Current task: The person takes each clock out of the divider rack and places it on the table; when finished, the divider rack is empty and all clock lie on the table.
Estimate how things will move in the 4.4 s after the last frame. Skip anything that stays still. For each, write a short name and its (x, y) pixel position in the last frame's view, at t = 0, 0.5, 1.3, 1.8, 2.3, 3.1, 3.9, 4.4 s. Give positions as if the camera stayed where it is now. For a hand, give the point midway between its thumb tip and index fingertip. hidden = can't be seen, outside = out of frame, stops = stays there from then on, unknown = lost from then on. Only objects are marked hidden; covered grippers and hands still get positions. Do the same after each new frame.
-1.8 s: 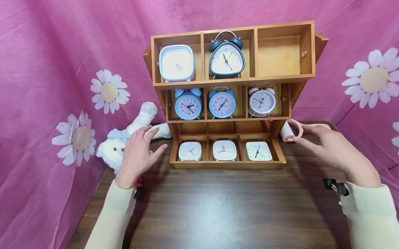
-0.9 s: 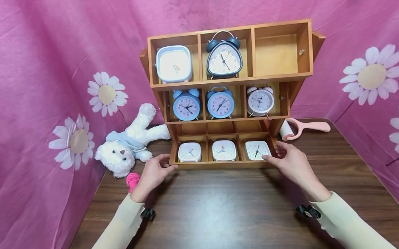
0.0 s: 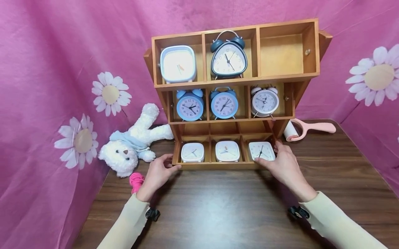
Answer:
square white clock with black hands: (261, 151) (261, 150) (260, 150) (259, 148) (266, 145) (293, 145) (308, 150) (306, 153)
right hand: (272, 150) (268, 149) (265, 150) (264, 149) (274, 144) (302, 143) (317, 147) (313, 152)

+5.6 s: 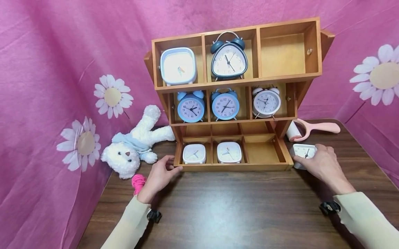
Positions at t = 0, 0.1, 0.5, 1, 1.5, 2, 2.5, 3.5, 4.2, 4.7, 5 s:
right hand: (313, 154) (313, 154) (311, 154) (316, 144) (297, 145) (276, 146) (251, 149) (236, 152) (231, 151) stops

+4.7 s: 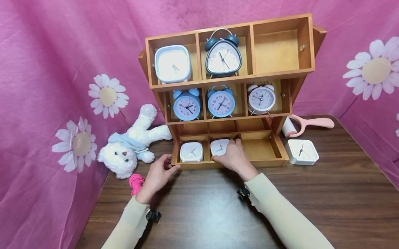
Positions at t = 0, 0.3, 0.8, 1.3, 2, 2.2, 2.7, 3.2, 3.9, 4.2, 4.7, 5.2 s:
larger rounded white clock: (221, 147) (221, 147) (223, 146) (229, 147) (266, 149) (283, 148) (319, 148) (336, 147) (341, 148) (338, 148) stops
right hand: (227, 150) (226, 150) (227, 148) (235, 149) (273, 149) (289, 148) (327, 148) (347, 148) (351, 147) (349, 147) (344, 147) (347, 145)

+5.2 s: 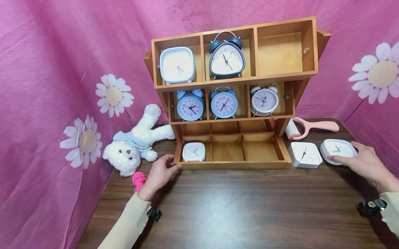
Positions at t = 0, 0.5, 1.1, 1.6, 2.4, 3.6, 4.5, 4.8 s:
right hand: (352, 149) (346, 152) (358, 143) (319, 141) (274, 146) (216, 155) (201, 152) (200, 150)

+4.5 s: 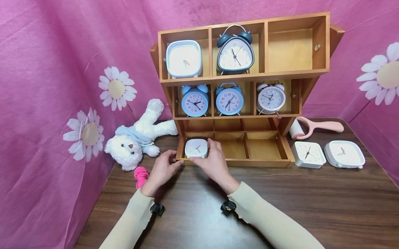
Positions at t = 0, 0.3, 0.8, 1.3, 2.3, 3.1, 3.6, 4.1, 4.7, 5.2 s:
small rounded white clock: (196, 148) (196, 148) (196, 147) (195, 147) (195, 143) (191, 145) (190, 150) (191, 158) (190, 169) (190, 175)
right hand: (204, 149) (204, 147) (200, 146) (199, 146) (197, 144) (195, 145) (193, 150) (193, 159) (192, 171) (193, 177)

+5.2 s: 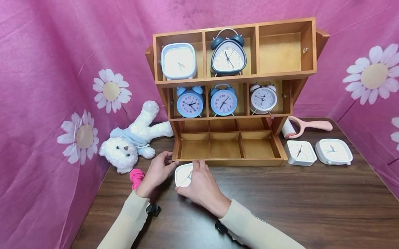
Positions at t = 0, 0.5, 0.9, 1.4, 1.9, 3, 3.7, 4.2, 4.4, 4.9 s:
right hand: (189, 178) (189, 178) (189, 176) (191, 174) (190, 165) (226, 146) (266, 123) (280, 104) (280, 102) (275, 103)

